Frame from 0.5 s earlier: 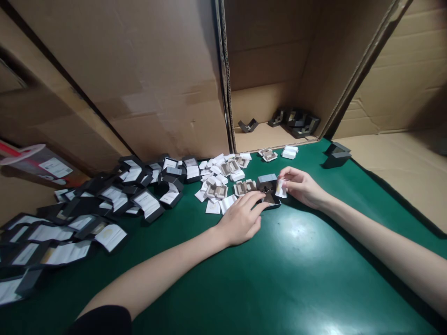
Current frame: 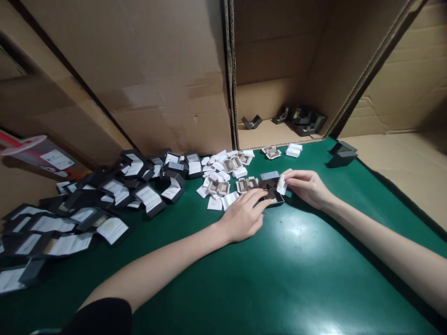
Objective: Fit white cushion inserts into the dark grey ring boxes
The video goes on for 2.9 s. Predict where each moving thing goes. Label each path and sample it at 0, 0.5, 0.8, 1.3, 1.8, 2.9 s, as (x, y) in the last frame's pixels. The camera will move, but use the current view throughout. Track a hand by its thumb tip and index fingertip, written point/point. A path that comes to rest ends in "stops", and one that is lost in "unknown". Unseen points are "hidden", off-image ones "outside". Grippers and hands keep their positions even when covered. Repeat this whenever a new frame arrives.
white cushion insert: (281, 184) (270, 189) (267, 188) (266, 189) (266, 188) hidden
right hand: (287, 181)/(285, 181) (278, 189)/(276, 189) (278, 190)/(271, 188) (275, 190)/(274, 191) (273, 191)/(275, 198) (274, 192)/(268, 190)

